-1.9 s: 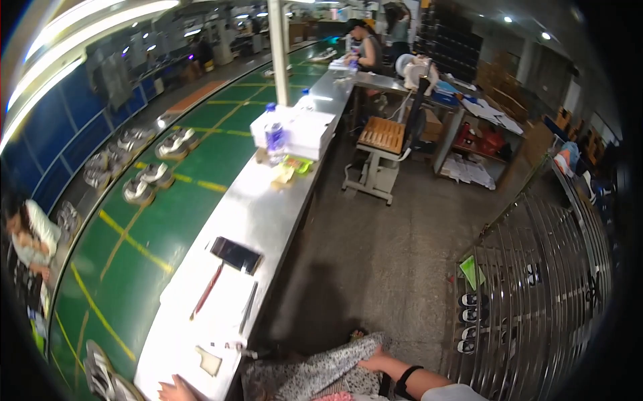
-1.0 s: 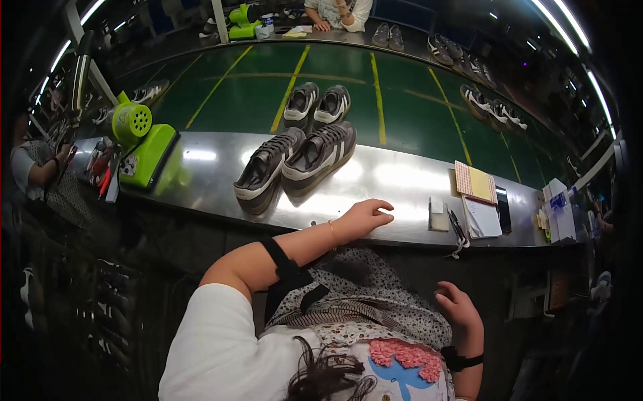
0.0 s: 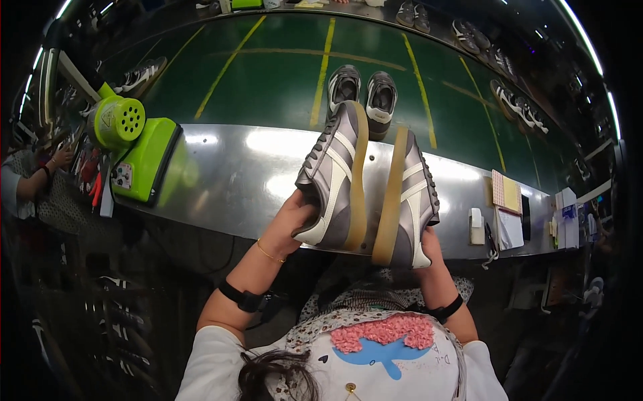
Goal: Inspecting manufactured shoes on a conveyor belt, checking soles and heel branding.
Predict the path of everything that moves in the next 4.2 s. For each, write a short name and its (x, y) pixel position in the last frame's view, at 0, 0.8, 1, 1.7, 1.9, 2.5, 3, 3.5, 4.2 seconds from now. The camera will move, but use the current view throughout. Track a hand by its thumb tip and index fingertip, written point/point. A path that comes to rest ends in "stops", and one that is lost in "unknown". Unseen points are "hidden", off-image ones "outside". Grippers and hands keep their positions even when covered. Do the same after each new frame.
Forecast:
grey sneaker with white stripes: (337, 175) (357, 176) (233, 169) (69, 173) (66, 171) (206, 188) (351, 190) (344, 172) (329, 189)
grey sneaker with white stripes: (406, 198) (412, 188) (412, 188) (412, 188) (412, 188) (399, 186) (405, 197) (403, 182) (385, 195)
left hand: (317, 210)/(325, 184) (344, 202)/(345, 176) (218, 199)/(234, 176) (68, 182)/(68, 177) (65, 182)/(68, 172) (182, 222)/(200, 200) (325, 210)/(348, 206) (328, 216)/(323, 177) (300, 188)/(311, 184)
right hand: (408, 225)/(407, 207) (430, 228)/(437, 208) (434, 221)/(435, 206) (429, 216)/(433, 206) (429, 217)/(434, 206) (406, 202)/(422, 184) (409, 222)/(400, 205) (409, 219)/(416, 187) (411, 201)/(404, 191)

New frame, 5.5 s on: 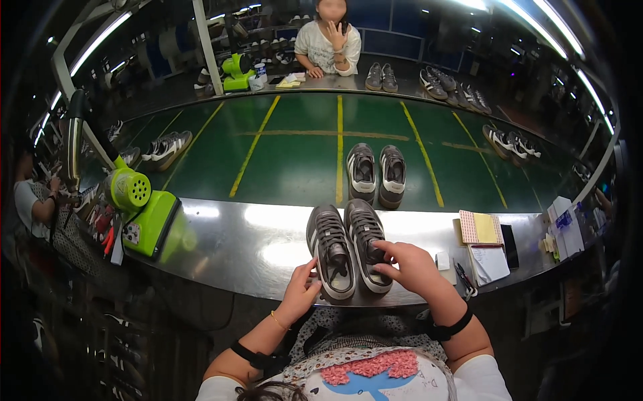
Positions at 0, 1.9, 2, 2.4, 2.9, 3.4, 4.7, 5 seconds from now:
grey sneaker with white stripes: (331, 251) (474, 155) stops
grey sneaker with white stripes: (368, 245) (485, 141) stops
grey sneaker with white stripes: (362, 172) (362, 172) (362, 172) (317, 253) (316, 246) (314, 245) (331, 237) (311, 251)
grey sneaker with white stripes: (392, 175) (392, 175) (392, 175) (365, 247) (369, 245) (366, 247) (364, 259) (359, 259)
left hand: (320, 284)/(317, 258) (293, 264)/(290, 251) (294, 262)/(291, 248) (314, 279)/(301, 252) (307, 280)/(310, 259) (303, 275)/(312, 259) (336, 264)/(336, 244) (308, 253)/(314, 243)
right hand: (379, 273)/(379, 249) (385, 244)/(395, 223) (386, 248)/(399, 226) (380, 266)/(377, 244) (378, 262)/(365, 251) (372, 265)/(360, 252) (373, 264)/(382, 245) (378, 270)/(386, 251)

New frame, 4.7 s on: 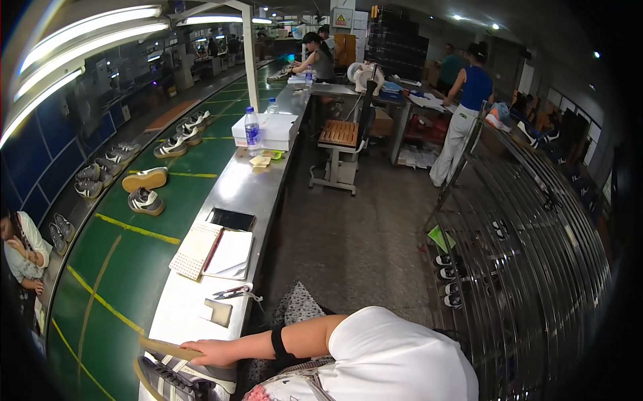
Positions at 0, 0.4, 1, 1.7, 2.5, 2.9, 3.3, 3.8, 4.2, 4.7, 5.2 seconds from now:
grey sneaker with white stripes: (171, 381) (184, 400) (193, 388) (178, 381) (173, 376) (186, 375) (188, 377) (189, 377) (171, 360) (133, 248) (133, 248)
grey sneaker with white stripes: (196, 361) (190, 367) (190, 360) (167, 356) (169, 361) (178, 359) (177, 363) (174, 352) (161, 328) (140, 228) (140, 228)
left hand: (185, 398)/(171, 387) outside/(171, 400) outside/(175, 400) outside/(163, 389) outside/(159, 387) outside/(166, 400) outside outside outside outside outside
right hand: (195, 363)/(180, 346) (198, 363)/(186, 347) (203, 353)/(191, 339) (178, 347)/(171, 355) (178, 349)/(172, 359) (192, 350)/(193, 344) (189, 348)/(184, 342) outside/(203, 396) (197, 375)/(180, 362) (199, 337)/(180, 328) (327, 330)/(332, 307)

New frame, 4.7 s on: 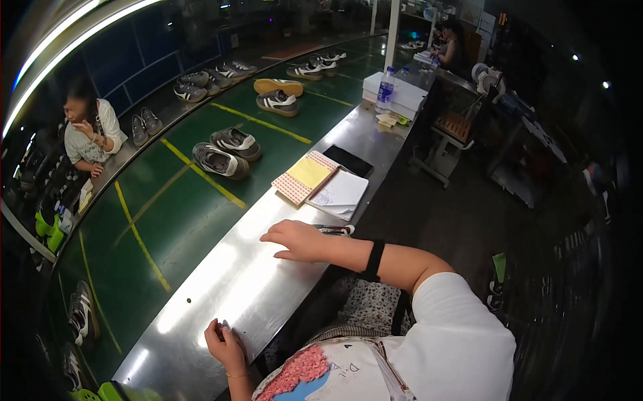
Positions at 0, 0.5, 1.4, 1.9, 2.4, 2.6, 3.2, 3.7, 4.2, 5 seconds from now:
left hand: (224, 330)/(217, 321) (228, 326)/(222, 317) (290, 285)/(280, 272) (268, 292)/(258, 280) (248, 312)/(234, 301) (255, 331)/(238, 321) (260, 291)/(254, 287) (262, 363)/(256, 354) (201, 368)/(195, 364) (210, 372)/(204, 367)
right hand: (278, 256)/(263, 241) (388, 297)/(400, 277) (347, 304)/(356, 270) (348, 284)/(361, 263) (347, 285)/(351, 271) (359, 283)/(359, 273) (383, 246)/(382, 237) (350, 325)/(338, 324) (306, 236)/(299, 225) (313, 243)/(307, 225)

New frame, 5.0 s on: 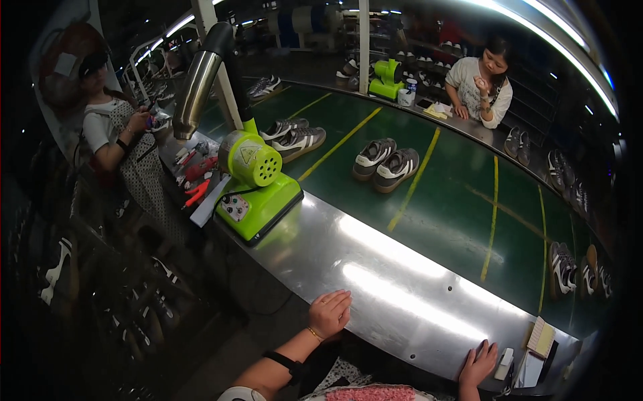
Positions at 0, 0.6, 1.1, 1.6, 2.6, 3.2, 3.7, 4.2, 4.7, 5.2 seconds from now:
left hand: (347, 307)/(350, 300) (357, 293)/(354, 286) (357, 294)/(350, 282) (350, 294)/(343, 278) (363, 295)/(361, 283) (366, 298)/(366, 289) (364, 300)/(364, 293) (365, 297)/(366, 288) (393, 224)/(397, 201) (421, 195)/(420, 182)
right hand: (474, 354)/(488, 344) (465, 353)/(482, 337) (464, 355)/(479, 339) (466, 357)/(473, 346) (480, 344)/(482, 341) (472, 343)/(486, 332) (469, 343)/(484, 332) (469, 341)/(485, 329) (465, 346)/(482, 333) (463, 353)/(480, 339)

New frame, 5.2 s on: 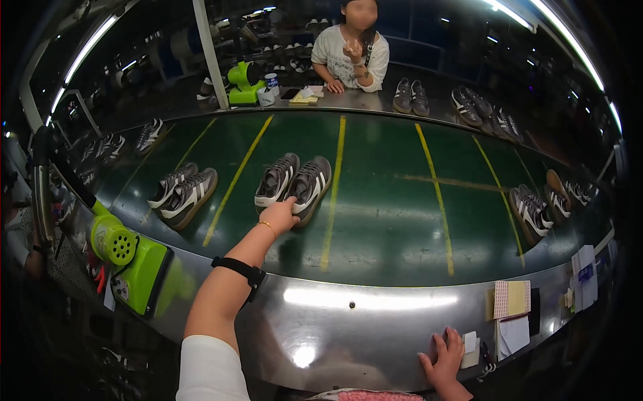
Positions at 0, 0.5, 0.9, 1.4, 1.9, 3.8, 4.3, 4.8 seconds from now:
grey sneaker with white stripes: (277, 180) (281, 184) (332, 296) (343, 339) (336, 333) (326, 332) (322, 329) (342, 314)
grey sneaker with white stripes: (309, 187) (310, 191) (370, 305) (390, 334) (389, 331) (383, 330) (383, 325) (389, 313)
left hand: (295, 207)/(291, 192) (307, 215)/(295, 202) (364, 338)/(347, 320) (320, 355)/(315, 338) (323, 357)/(315, 328) (310, 340)/(312, 323) (296, 326)/(309, 313) (320, 313)/(345, 307)
right hand: (421, 360)/(437, 340) (420, 358)/(435, 338) (420, 350)/(435, 331) (403, 359)/(414, 332) (393, 358)/(409, 326) (408, 335)/(404, 321) (404, 326)/(396, 314) (410, 313)/(390, 308)

